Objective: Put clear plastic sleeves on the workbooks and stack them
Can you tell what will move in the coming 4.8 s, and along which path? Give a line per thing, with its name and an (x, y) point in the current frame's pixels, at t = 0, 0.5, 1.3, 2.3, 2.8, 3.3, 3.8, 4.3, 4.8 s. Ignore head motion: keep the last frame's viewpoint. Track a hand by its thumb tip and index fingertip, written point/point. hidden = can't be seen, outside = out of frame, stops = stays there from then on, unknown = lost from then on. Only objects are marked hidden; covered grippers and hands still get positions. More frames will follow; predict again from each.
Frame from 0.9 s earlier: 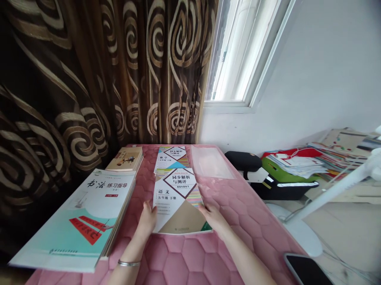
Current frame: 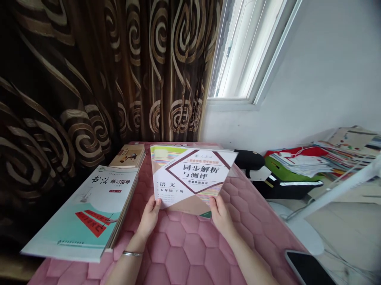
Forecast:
white and tan Chinese workbook: (188, 184) (185, 189) (172, 199) (90, 213) (96, 210) (96, 210) (95, 206) stops
left hand: (161, 197)/(163, 196) (165, 196)/(164, 197) (142, 199)/(140, 206) unknown
right hand: (210, 197)/(207, 197) (208, 191)/(204, 196) (196, 200)/(190, 198) (112, 215)/(115, 217) (115, 212)/(116, 218) (116, 215)/(117, 228) (193, 196)/(195, 206) (197, 173)/(199, 167) (203, 168)/(202, 170)

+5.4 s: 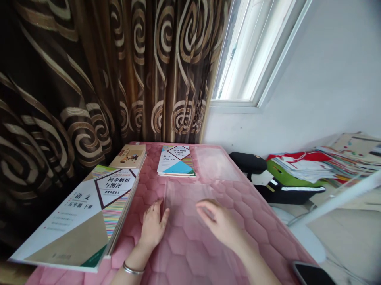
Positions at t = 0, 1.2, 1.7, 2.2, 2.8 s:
left hand: (166, 210)/(164, 201) (163, 207)/(160, 216) (144, 204)/(144, 201) (142, 204)/(141, 197) (179, 230)/(180, 212)
right hand: (201, 211)/(195, 210) (210, 213)/(212, 204) (244, 215)/(233, 206) (245, 215)/(234, 205) (210, 214)/(208, 200)

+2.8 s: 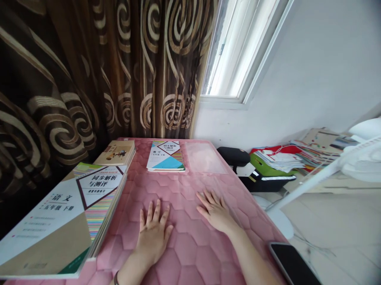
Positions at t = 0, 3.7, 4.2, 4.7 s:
white and blue math workbook: (166, 155) (214, 215) (215, 216) (216, 217)
clear plastic sleeve: (177, 219) (163, 217) (160, 217) (160, 217)
left hand: (168, 225)/(169, 206) (190, 241)/(187, 217) (198, 270)/(193, 222) (193, 269)/(193, 226)

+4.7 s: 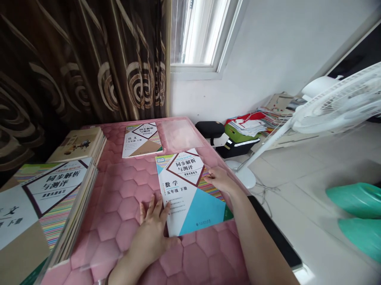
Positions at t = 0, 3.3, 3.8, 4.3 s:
white and blue math workbook: (190, 190) hidden (162, 207) (161, 208)
clear plastic sleeve: (134, 206) (151, 158) (154, 166) (154, 166)
left hand: (172, 239)/(170, 203) (138, 149)/(140, 135) (132, 199)/(131, 186) (130, 200)/(124, 190)

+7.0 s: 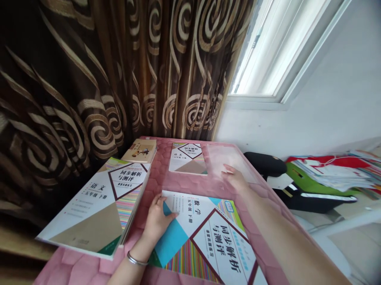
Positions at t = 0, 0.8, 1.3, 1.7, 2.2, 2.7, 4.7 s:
white and blue math workbook: (201, 234) (203, 233) (200, 233) (200, 231) (199, 229) (199, 239) (215, 249)
left hand: (173, 212)/(168, 198) (168, 210)/(168, 199) (168, 210)/(167, 197) (168, 208)/(167, 197) (168, 205)/(167, 198) unknown
right hand: (223, 171)/(223, 165) (234, 216)/(231, 209) (235, 215)/(232, 206) outside/(188, 269) (198, 261)/(197, 272) (206, 206)/(204, 212) (193, 210)/(189, 205)

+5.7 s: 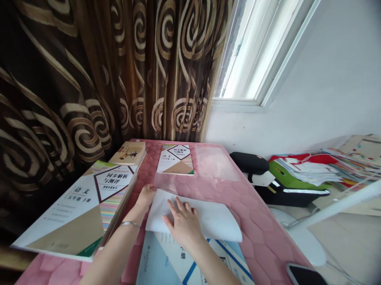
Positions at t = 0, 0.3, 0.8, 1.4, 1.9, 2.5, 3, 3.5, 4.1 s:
clear plastic sleeve: (188, 187) (179, 188) (176, 185) (179, 190) (180, 193) (181, 194) (180, 194) (178, 191) (176, 190)
left hand: (160, 185)/(158, 181) (151, 198)/(153, 192) (155, 199)/(156, 190) (156, 199)/(158, 197) (154, 202)/(155, 202) (156, 206)/(156, 200) (156, 204)/(154, 201) (153, 197)/(153, 200) (151, 200)/(153, 202)
right hand: (164, 215)/(168, 201) (159, 223)/(162, 204) (156, 228)/(157, 209) (156, 229)/(159, 211) (155, 231)/(158, 213) (167, 215)/(167, 211) (166, 212)/(167, 200) (166, 210)/(165, 200) (170, 202)/(170, 198)

